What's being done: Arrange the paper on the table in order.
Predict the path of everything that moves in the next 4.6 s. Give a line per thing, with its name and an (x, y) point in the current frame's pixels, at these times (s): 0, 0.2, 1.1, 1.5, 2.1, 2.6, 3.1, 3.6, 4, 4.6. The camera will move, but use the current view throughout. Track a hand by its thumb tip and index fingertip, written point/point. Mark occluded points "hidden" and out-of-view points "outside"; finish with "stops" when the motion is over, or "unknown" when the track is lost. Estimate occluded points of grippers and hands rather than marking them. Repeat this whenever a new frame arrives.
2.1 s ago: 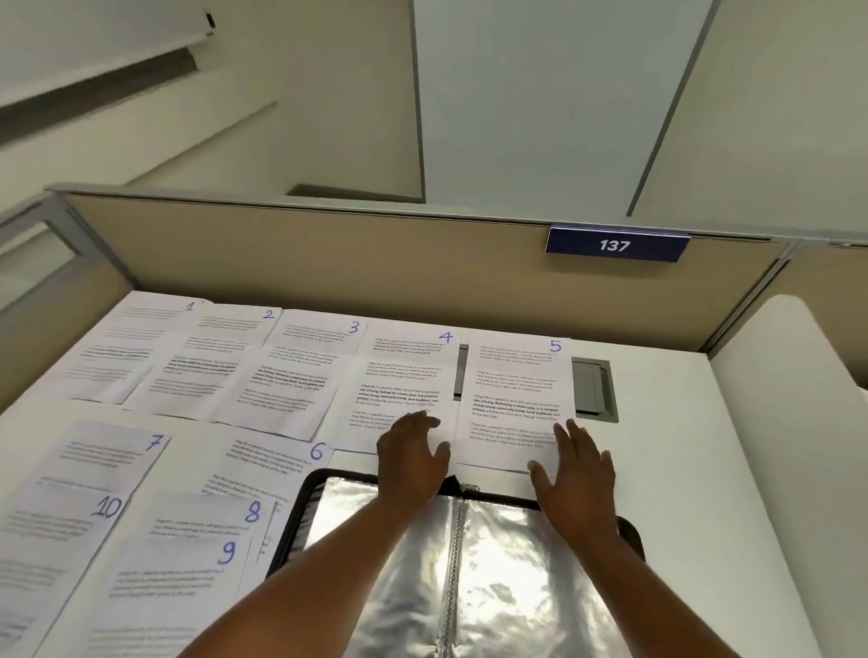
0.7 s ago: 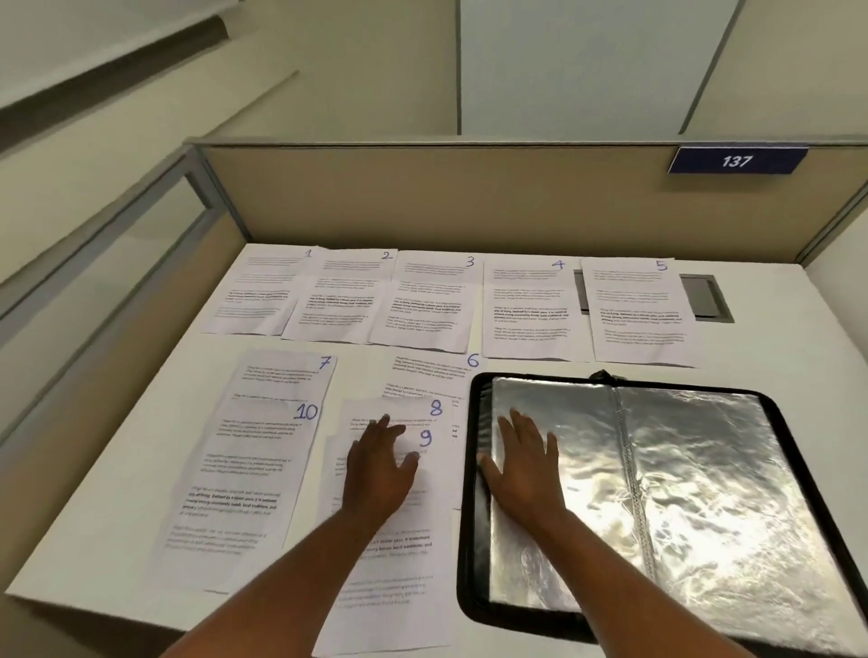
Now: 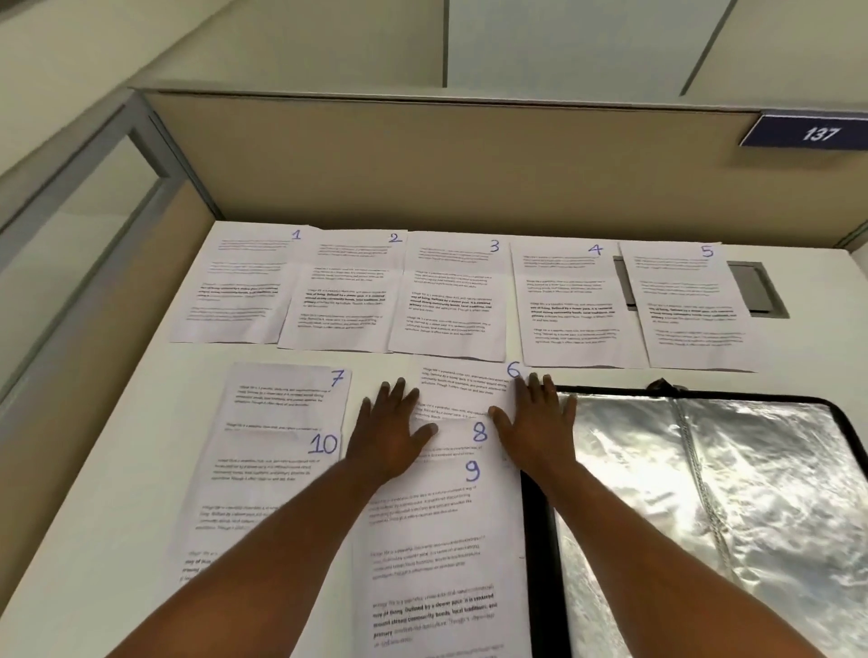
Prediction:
paper sheet numbered 6: (458, 400) (443, 404) (423, 402) (424, 394) (477, 365) (696, 486) (847, 501) outside outside (832, 320)
left hand: (431, 421)/(412, 385) (414, 417)/(394, 382) (355, 391)/(349, 379) (349, 388)/(344, 373) (389, 349)/(387, 342) (575, 459)/(574, 457) (753, 457)/(752, 457) (854, 359)/outside (842, 328)/(842, 326) (780, 290)/(770, 282)
right hand: (496, 405)/(521, 374) (472, 415)/(496, 388) (492, 397)/(489, 392) (502, 371)/(499, 367) (596, 341)/(596, 335) outside outside outside outside outside

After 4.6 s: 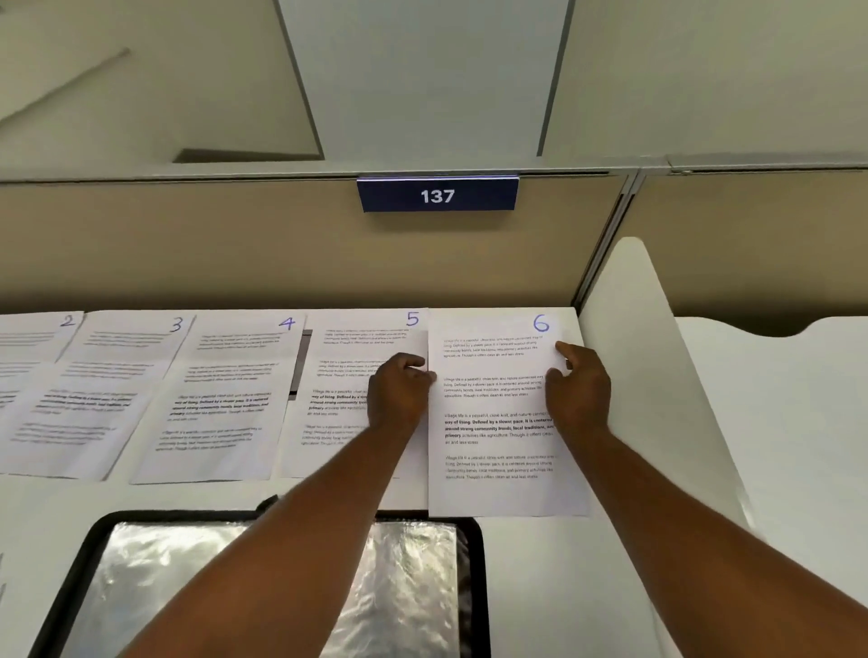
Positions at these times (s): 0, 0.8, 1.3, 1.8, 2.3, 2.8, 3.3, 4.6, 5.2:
paper sheet numbered 6: (503, 407) (500, 392) (507, 376) stops
left hand: (433, 376)/(426, 367) (445, 387)/(426, 361) (416, 567)/(382, 495) outside outside outside outside outside outside
right hand: (558, 377)/(560, 350) (534, 390)/(559, 357) (490, 567)/(535, 495) outside outside outside outside outside outside

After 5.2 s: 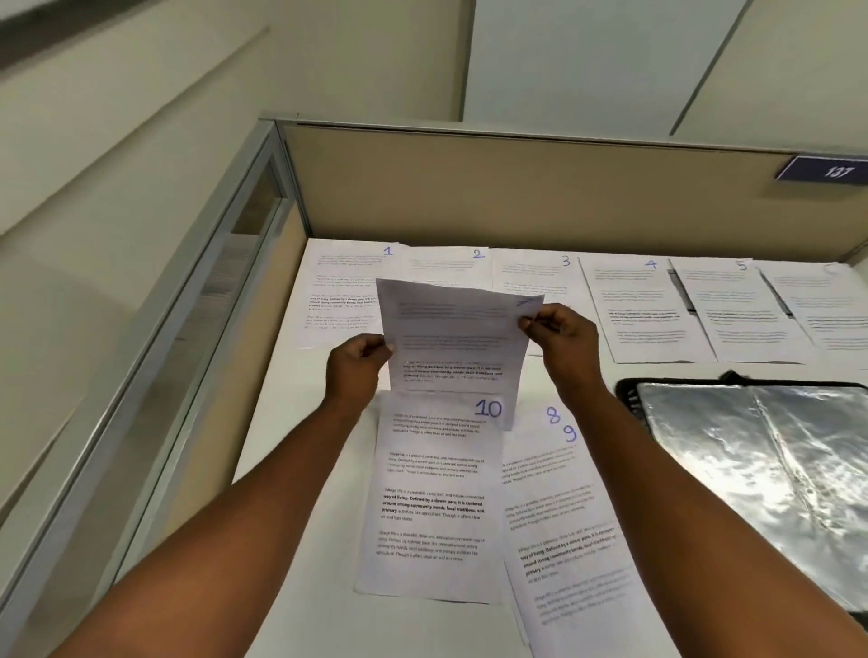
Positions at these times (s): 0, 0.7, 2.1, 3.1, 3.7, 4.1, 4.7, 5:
paper sheet numbered 7: (454, 353) (382, 325) (300, 480) (293, 478) stops
paper sheet numbered 9: (572, 532) (572, 532) (572, 532) (572, 532) (582, 554) (602, 515) stops
paper sheet numbered 10: (434, 491) (434, 491) (434, 491) (416, 500) (458, 508) (481, 514) (483, 509) (494, 549)
left hand: (391, 349)/(390, 347) (303, 328)/(296, 329) (309, 517)/(283, 473) (380, 530)/(366, 464) (467, 560)/(445, 501) (510, 494)/(481, 454) (525, 427)/(506, 395) (523, 416)/(509, 393)
right hand: (523, 327)/(523, 316) (454, 304)/(466, 305) (337, 506)/(349, 455) (406, 517)/(436, 459) (519, 488)/(546, 451) (573, 431)/(581, 409) (562, 417)/(555, 400) (572, 411)/(569, 410)

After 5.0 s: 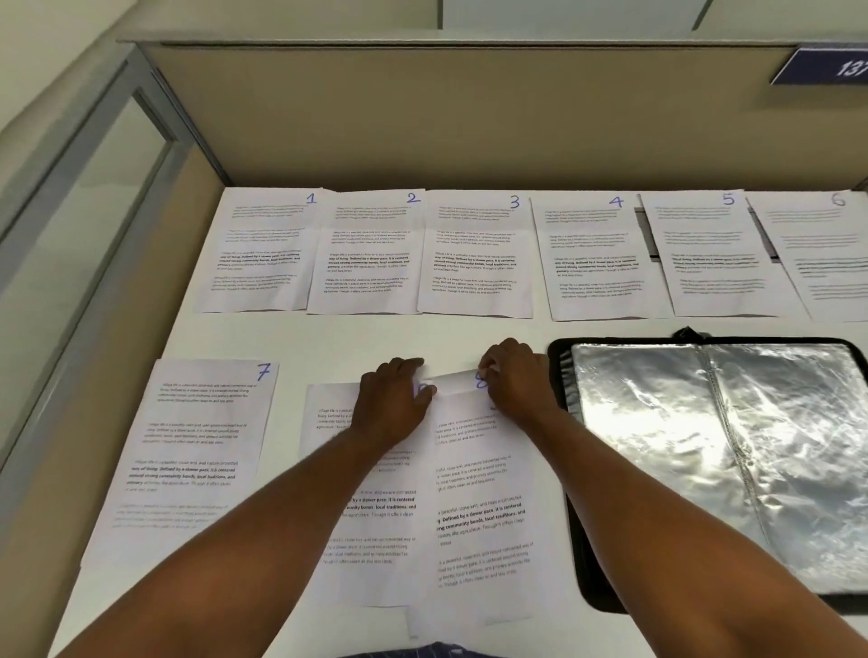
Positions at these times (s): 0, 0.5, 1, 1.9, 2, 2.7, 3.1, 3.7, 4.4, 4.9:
paper sheet numbered 8: (456, 384) (475, 340) (475, 302) (351, 345) (337, 374) (308, 478) (307, 475) (299, 482) (308, 476) (304, 482)
paper sheet numbered 10: (364, 491) (364, 491) (364, 491) (364, 491) (364, 491) (364, 491) (364, 491) (389, 517) (402, 509) (422, 496)
left hand: (429, 385)/(419, 360) (434, 342)/(425, 340) (394, 268)/(390, 260) (261, 335)/(254, 337) (256, 356)/(250, 356) (250, 448)/(243, 437) (247, 462)/(236, 438) (337, 458)/(331, 414) (383, 457)/(366, 405) (380, 459)/(363, 408)
right hand: (488, 378)/(484, 377) (548, 320)/(539, 315) (567, 295)/(560, 291) (422, 328)/(436, 324) (407, 353)/(420, 350) (383, 455)/(387, 438) (382, 453)/(385, 440) (440, 432)/(451, 416) (433, 423)/(447, 400) (476, 406)/(483, 392)

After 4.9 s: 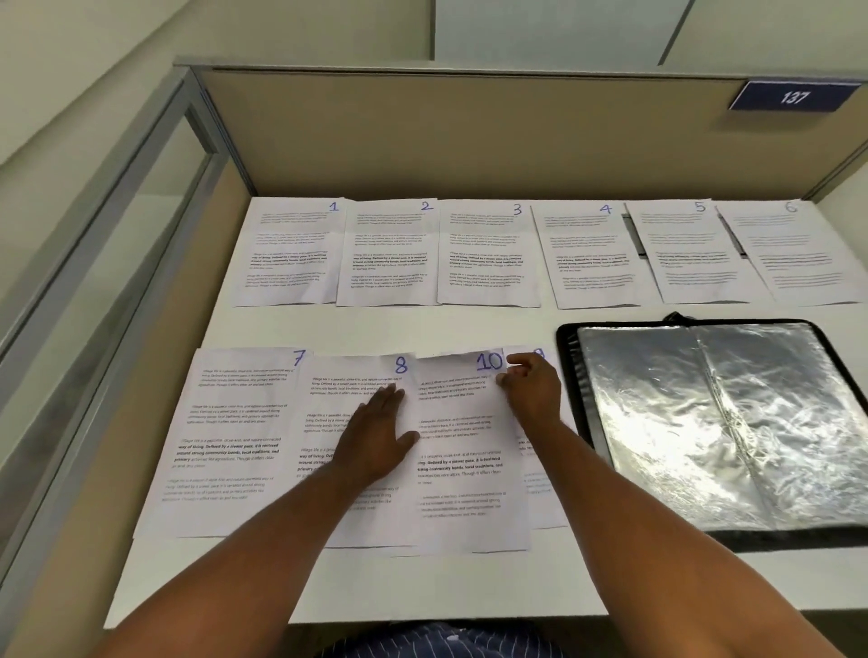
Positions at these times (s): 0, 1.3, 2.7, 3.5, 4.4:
paper sheet numbered 8: (353, 445) (371, 463) (356, 446) stops
paper sheet numbered 9: (542, 468) (542, 468) (496, 430) (469, 399) (469, 392)
paper sheet numbered 10: (461, 452) (500, 417) (523, 555) (485, 494) (516, 504)
left hand: (416, 429)/(396, 385) (425, 362)/(427, 369) (415, 399)/(391, 362) (409, 413)/(387, 372) (439, 427)/(422, 386)
right hand: (501, 378)/(507, 365) (549, 409)/(548, 402) (500, 412)/(515, 374) (516, 408)/(537, 379) (532, 459)/(538, 411)

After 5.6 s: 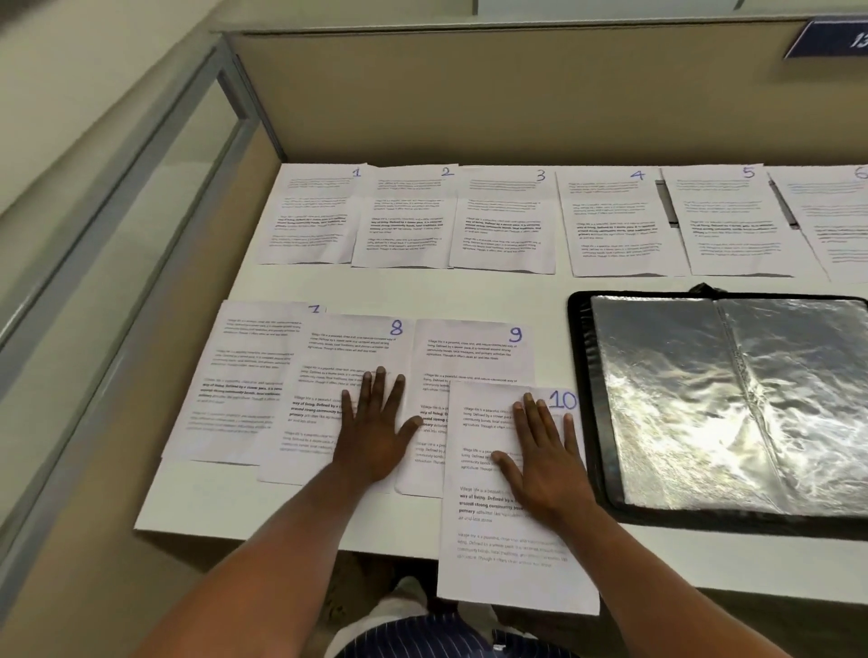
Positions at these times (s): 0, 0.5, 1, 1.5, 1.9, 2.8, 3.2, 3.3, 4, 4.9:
paper sheet numbered 7: (241, 380) (247, 383) (239, 381) (255, 371) (248, 371) (252, 356) stops
open black folder with plastic sleeves: (746, 404) (746, 404) (746, 404) (746, 404) (746, 404) (746, 404) (746, 404) (746, 404) (746, 404) outside
left hand: (418, 418)/(397, 375) (305, 397)/(272, 368) (234, 426)/(220, 391) (241, 407)/(224, 377) (270, 404)/(250, 368) (436, 443)/(419, 394) (436, 444)/(418, 392) (445, 445)/(429, 392) (612, 456)/(595, 395) (844, 504)/(783, 441)
right hand: (499, 452)/(522, 403) (392, 423)/(407, 375) (287, 427)/(301, 381) (298, 435)/(311, 387) (324, 416)/(343, 369) (488, 433)/(518, 391) (497, 428)/(527, 387) (516, 435)/(544, 393) (706, 450)/(733, 411) outside

